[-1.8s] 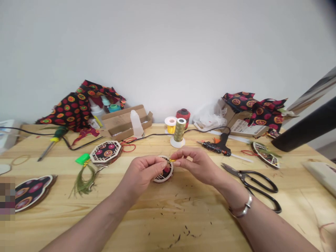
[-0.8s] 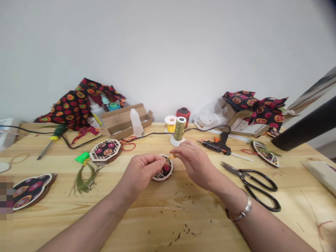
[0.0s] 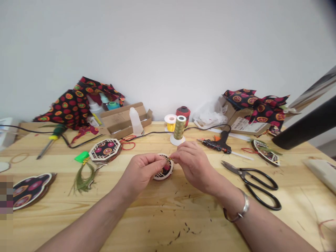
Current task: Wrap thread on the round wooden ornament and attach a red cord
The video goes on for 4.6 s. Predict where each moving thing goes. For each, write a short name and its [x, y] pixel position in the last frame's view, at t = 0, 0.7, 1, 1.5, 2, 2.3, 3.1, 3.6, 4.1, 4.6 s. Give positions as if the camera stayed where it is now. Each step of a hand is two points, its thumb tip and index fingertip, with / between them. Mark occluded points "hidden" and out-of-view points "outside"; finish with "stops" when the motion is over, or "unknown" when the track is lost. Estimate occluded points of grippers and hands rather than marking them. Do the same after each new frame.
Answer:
black-handled scissors: [251, 180] [251, 180] [251, 180] [251, 180] [251, 180] [251, 180] [251, 180] [251, 180] [253, 182] [224, 191]
green thread tassel with yellow cord: [169, 160] [159, 153] [150, 145] [167, 156] [160, 150] [162, 153] [154, 154] [145, 147] [148, 145] [148, 148]
left hand: [168, 161]/[169, 168] [160, 153]/[158, 161] [155, 146]/[152, 152] [168, 159]/[169, 169] [162, 153]/[165, 159] [162, 155]/[166, 156] [154, 148]/[153, 152] [149, 145]/[147, 148] [151, 147]/[149, 149] [151, 148]/[152, 150]
right hand: [177, 157]/[171, 162] [165, 171]/[153, 155] [164, 188]/[167, 195] [167, 160]/[166, 161] [169, 158]/[162, 144] [170, 160]/[163, 144] [164, 173]/[162, 182] [237, 175]/[231, 175] [259, 183]/[253, 173] [218, 193]/[216, 173]

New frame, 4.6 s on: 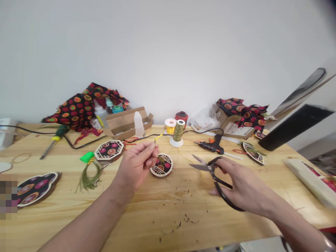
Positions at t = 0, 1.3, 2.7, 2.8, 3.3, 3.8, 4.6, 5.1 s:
black-handled scissors: [218, 176] hidden [246, 174] stops
green thread tassel with yellow cord: [156, 146] [159, 148] [165, 152] [165, 152] [167, 153] [168, 154] [163, 153] [161, 152]
left hand: [158, 146]/[158, 148] [161, 148]/[161, 153] [167, 152]/[169, 153] [167, 152]/[168, 151] [168, 155]/[170, 155] [169, 155]/[170, 154] [164, 150]/[165, 157] [162, 149]/[160, 161]

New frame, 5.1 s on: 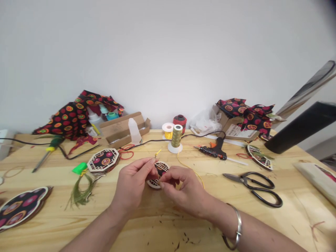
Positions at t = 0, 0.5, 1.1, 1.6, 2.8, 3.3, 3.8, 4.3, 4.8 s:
green thread tassel with yellow cord: [156, 162] [158, 164] [172, 180] [167, 168] [161, 163] [164, 167] stops
left hand: [157, 160]/[155, 174] [159, 161]/[160, 167] [171, 186]/[170, 197] [167, 169]/[166, 181] [162, 164]/[162, 174] [164, 166]/[164, 177] [166, 168]/[167, 178] [166, 167]/[167, 176] [165, 166]/[165, 174]
right hand: [164, 186]/[159, 190] [164, 189]/[161, 195] [175, 173]/[172, 179] [171, 173]/[173, 178] [171, 163]/[170, 169] [171, 172]/[166, 173] [169, 174]/[168, 176] [170, 172]/[168, 177] [171, 171]/[167, 173]

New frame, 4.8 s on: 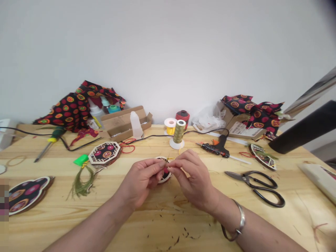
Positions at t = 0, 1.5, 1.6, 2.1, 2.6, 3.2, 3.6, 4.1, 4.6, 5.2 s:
green thread tassel with yellow cord: [167, 162] [169, 165] [169, 164] [170, 167] [171, 167] [171, 168] [171, 167] [167, 162] stops
left hand: [167, 161]/[167, 169] [168, 165]/[167, 177] [168, 164]/[166, 178] [168, 169]/[172, 174] [168, 169]/[173, 173] [168, 169]/[174, 172] [169, 169]/[172, 175] [168, 161]/[167, 171] [168, 162]/[168, 171] [167, 162]/[165, 171]
right hand: [173, 166]/[169, 168] [173, 165]/[173, 173] [173, 165]/[173, 173] [172, 170]/[172, 176] [176, 168]/[176, 177] [175, 168]/[177, 176] [174, 168]/[176, 175] [178, 160]/[178, 164] [173, 166]/[173, 168] [176, 162]/[173, 165]

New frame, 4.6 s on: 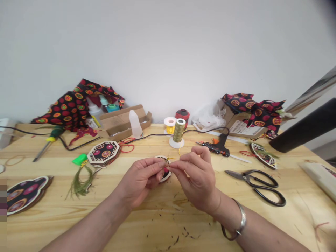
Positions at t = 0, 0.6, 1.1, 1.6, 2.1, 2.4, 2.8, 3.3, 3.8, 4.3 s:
left hand: [167, 161]/[167, 170] [166, 161]/[164, 171] [169, 164]/[170, 172] [168, 167]/[171, 174] [169, 168]/[171, 175] [167, 165]/[168, 175] [167, 169]/[172, 173] [170, 168]/[171, 176] [168, 162]/[166, 172] [170, 165]/[171, 173]
right hand: [173, 165]/[172, 167] [176, 162]/[172, 165] [172, 167]/[168, 170] [173, 166]/[171, 173] [171, 165]/[172, 171] [172, 165]/[172, 173] [172, 166]/[176, 174] [178, 161]/[177, 168] [176, 164]/[173, 167] [177, 166]/[173, 173]

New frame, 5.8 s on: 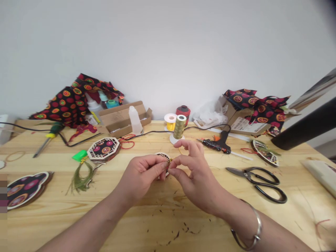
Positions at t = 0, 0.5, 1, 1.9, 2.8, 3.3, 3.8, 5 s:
left hand: [168, 163]/[171, 172] [166, 165]/[167, 178] [167, 166]/[169, 176] [167, 167]/[170, 174] [169, 168]/[173, 174] [169, 169]/[172, 178] [167, 168]/[169, 175] [166, 167]/[171, 174]
right hand: [176, 167]/[172, 173] [172, 170]/[171, 175] [170, 172]/[171, 176] [170, 171]/[170, 174] [171, 175]/[180, 180] [173, 174]/[184, 180] [170, 169]/[171, 173] [169, 163]/[168, 155]

